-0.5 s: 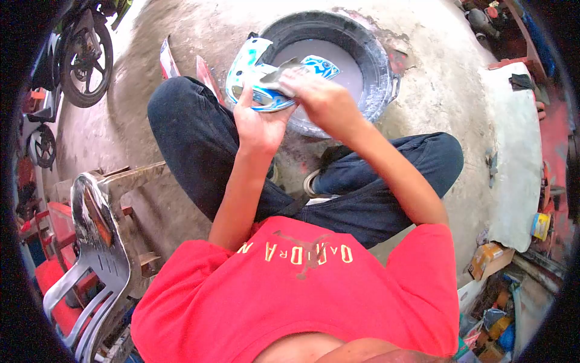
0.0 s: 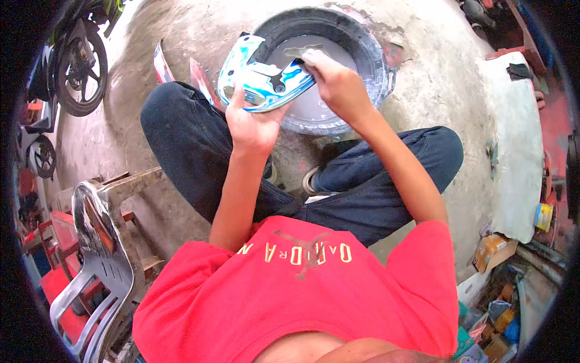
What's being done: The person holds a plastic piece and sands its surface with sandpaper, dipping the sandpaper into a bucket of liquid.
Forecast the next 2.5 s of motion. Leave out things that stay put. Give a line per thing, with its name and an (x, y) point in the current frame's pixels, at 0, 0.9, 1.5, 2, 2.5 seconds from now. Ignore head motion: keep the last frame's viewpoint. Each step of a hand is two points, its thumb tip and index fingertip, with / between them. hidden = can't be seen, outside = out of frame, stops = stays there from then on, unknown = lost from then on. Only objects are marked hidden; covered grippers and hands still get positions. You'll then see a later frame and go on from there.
gray sandpaper piece: (304, 55) (301, 54) (279, 72) (308, 58) (301, 66)
right hand: (311, 72)/(305, 58) (313, 71)/(306, 57) (298, 91)/(285, 75) (324, 71)/(319, 58) (315, 82)/(307, 66)

